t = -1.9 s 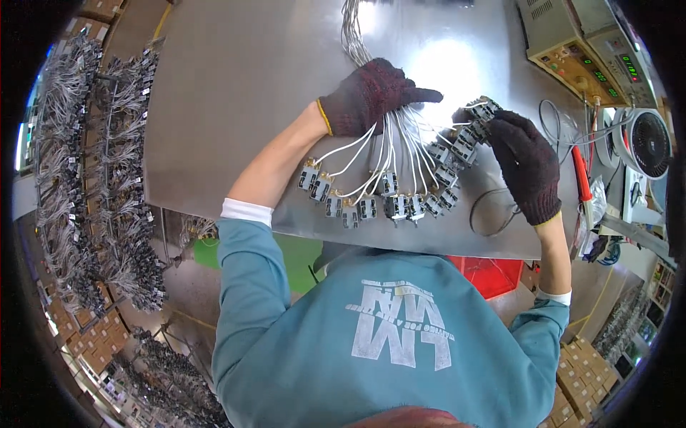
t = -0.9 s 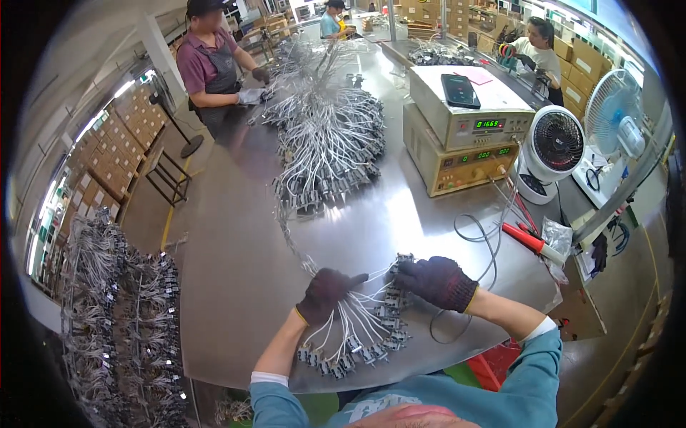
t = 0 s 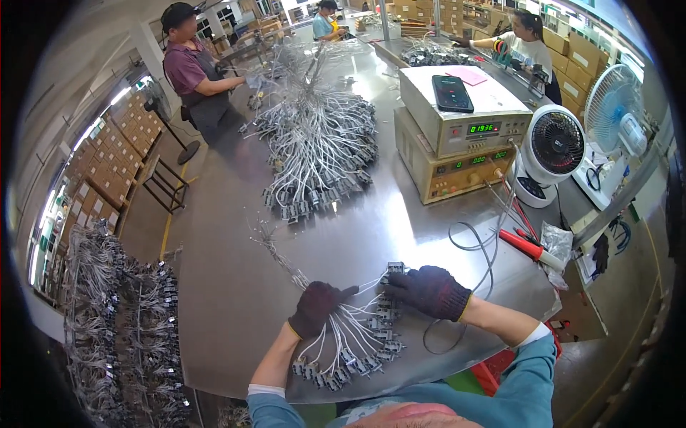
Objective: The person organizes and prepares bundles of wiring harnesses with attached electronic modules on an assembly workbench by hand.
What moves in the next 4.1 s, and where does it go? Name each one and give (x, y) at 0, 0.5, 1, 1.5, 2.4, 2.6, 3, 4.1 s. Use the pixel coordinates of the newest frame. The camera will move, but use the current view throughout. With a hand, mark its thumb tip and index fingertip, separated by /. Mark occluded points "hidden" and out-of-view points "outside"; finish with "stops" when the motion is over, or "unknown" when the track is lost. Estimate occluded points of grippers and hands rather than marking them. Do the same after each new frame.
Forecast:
left hand: (337, 303)/(357, 284) (335, 297)/(353, 282) (332, 300)/(353, 278) (333, 302)/(352, 277) (326, 296)/(348, 279) (331, 301)/(344, 277) (334, 296)/(347, 277) (325, 306)/(340, 278)
right hand: (401, 298)/(390, 289) (399, 291)/(383, 284) (396, 297)/(388, 287) (397, 297)/(383, 292) (401, 294)/(387, 288) (400, 294)/(383, 289) (388, 302)/(379, 294) (385, 313)/(374, 308)

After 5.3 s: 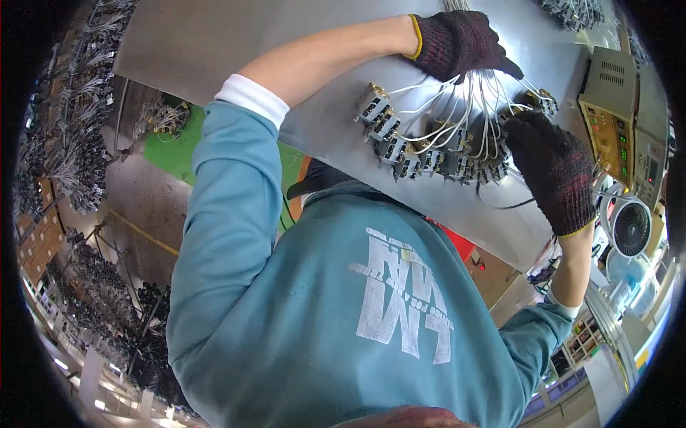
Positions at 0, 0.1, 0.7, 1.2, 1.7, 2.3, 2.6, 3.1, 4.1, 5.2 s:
bundle of white wires with small grey modules: (466, 105) (467, 104) (465, 108) (467, 107) (466, 105) (466, 103) (469, 100) (469, 100) (486, 95) (492, 93)
black test probe with grey cable: hidden hidden (511, 166) (523, 190) (516, 188) (516, 183) (516, 180) hidden hidden (528, 154)
left hand: (472, 62)/(523, 74) (472, 62)/(522, 75) (475, 69)/(519, 74) (477, 64)/(521, 72) (452, 67)/(520, 67) (472, 56)/(516, 58) (462, 56)/(520, 55) (445, 57)/(511, 48) (478, 53)/(512, 30) (481, 50)/(510, 28)
right hand: (520, 143)/(516, 127) (518, 144)/(515, 126) (519, 182)/(521, 164) (516, 199)/(522, 181) (514, 202)/(522, 186) (507, 198)/(512, 184) (514, 196)/(520, 182) (510, 201)/(512, 185) (524, 180)/(528, 164) (521, 158)/(524, 139)

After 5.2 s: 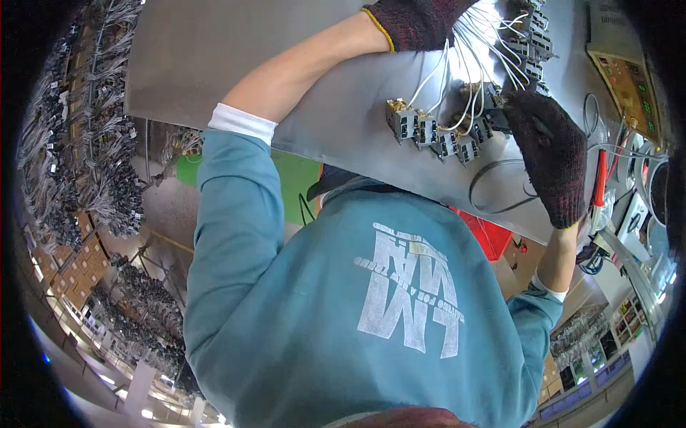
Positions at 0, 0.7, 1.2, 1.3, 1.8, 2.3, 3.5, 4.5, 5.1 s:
bundle of white wires with small grey modules: (477, 59) (476, 60) (475, 62) (477, 63) (480, 56) (482, 56) (505, 67) (498, 64) (509, 71)
black test probe with grey cable: (525, 116) hidden hidden hidden (515, 146) hidden hidden hidden hidden
left hand: (451, 17)/outside (455, 17)/outside (458, 15)/outside (457, 15)/outside (448, 4)/outside (443, 11)/outside (425, 80)/(505, 70) (459, 137)/(533, 105) (452, 117)/(505, 84)
right hand: (519, 120)/(517, 99) (521, 131)/(516, 109) (499, 166)/(497, 142) (498, 169)/(495, 145) (514, 166)/(517, 148) (508, 173)/(500, 151) (518, 150)/(517, 129) (508, 149)/(504, 127) (498, 156)/(492, 132)

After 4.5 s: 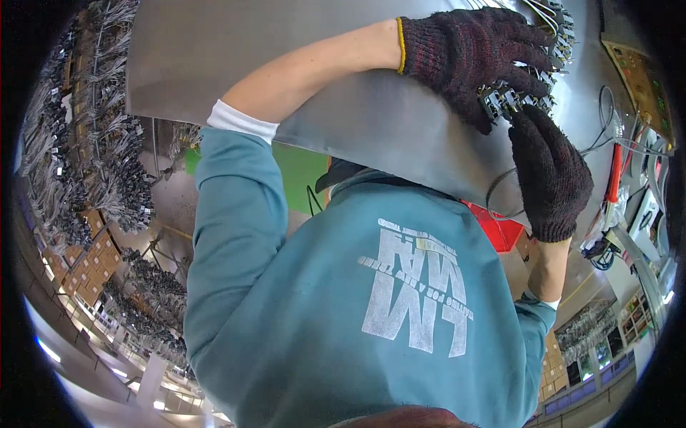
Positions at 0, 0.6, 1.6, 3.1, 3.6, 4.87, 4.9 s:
bundle of white wires with small grey modules: (520, 53) (529, 60) (510, 32) (495, 53) (495, 52) (477, 32) (478, 31)
left hand: (478, 130)/(556, 100) (469, 106)/(525, 74) (491, 37)/outside (479, 58)/(518, 1) (478, 54)/(517, 1) outside outside
right hand: (528, 144)/(524, 121) (517, 151)/(512, 126) (588, 122)/(584, 112) (584, 120)/(582, 111) (583, 119)/(581, 109) (573, 81)/(591, 54) (557, 73)/(575, 41)

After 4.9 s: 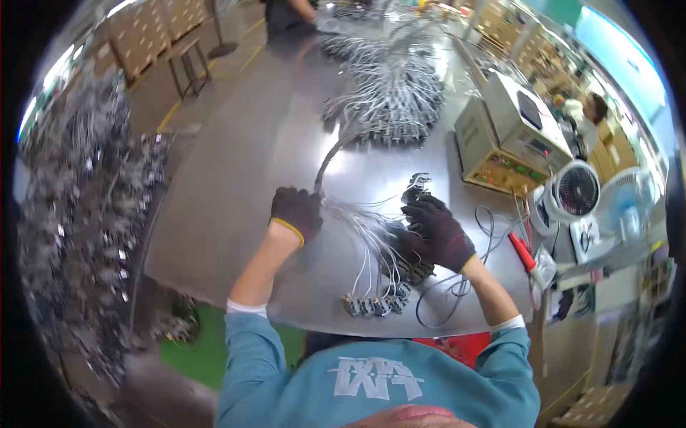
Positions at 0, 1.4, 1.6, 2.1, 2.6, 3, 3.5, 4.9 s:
bundle of white wires with small grey modules: (370, 235) (374, 114) stops
left hand: (320, 225)/(315, 203) (325, 219)/(321, 198) (329, 216)/(325, 203) (326, 221)/(321, 204) (315, 201)/(311, 199) (316, 188)/(308, 187) (309, 187)/(302, 187) (310, 185)/(301, 184)
right hand: (410, 234)/(412, 210) (392, 126)/(396, 97) (373, 173)/(361, 152) (358, 148)/(352, 133) (330, 183)/(331, 174) (325, 185)/(326, 175) (325, 186)/(324, 175) (319, 185)/(320, 172)

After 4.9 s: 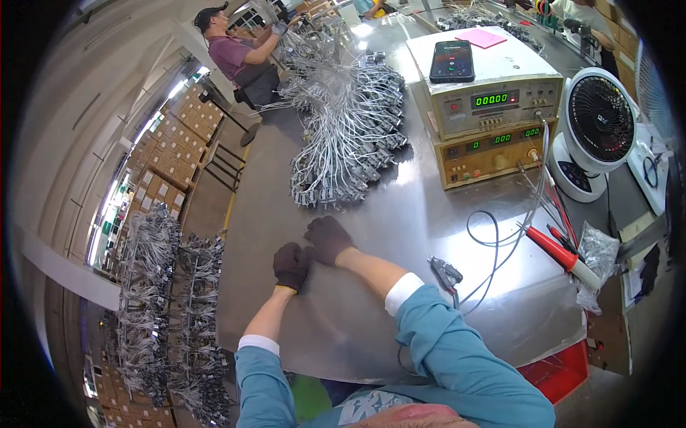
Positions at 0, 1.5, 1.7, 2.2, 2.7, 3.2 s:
left hand: (306, 249)/(299, 250) (248, 340)/(238, 330) (253, 345)/(243, 334) (256, 360)/(248, 357) (263, 366)/(249, 362) (270, 373)/(270, 375)
right hand: (308, 249)/(308, 235) (228, 317)/(220, 310) (217, 318)/(213, 312) (219, 316)/(220, 314) (219, 309)/(218, 310) (221, 307)/(219, 308)

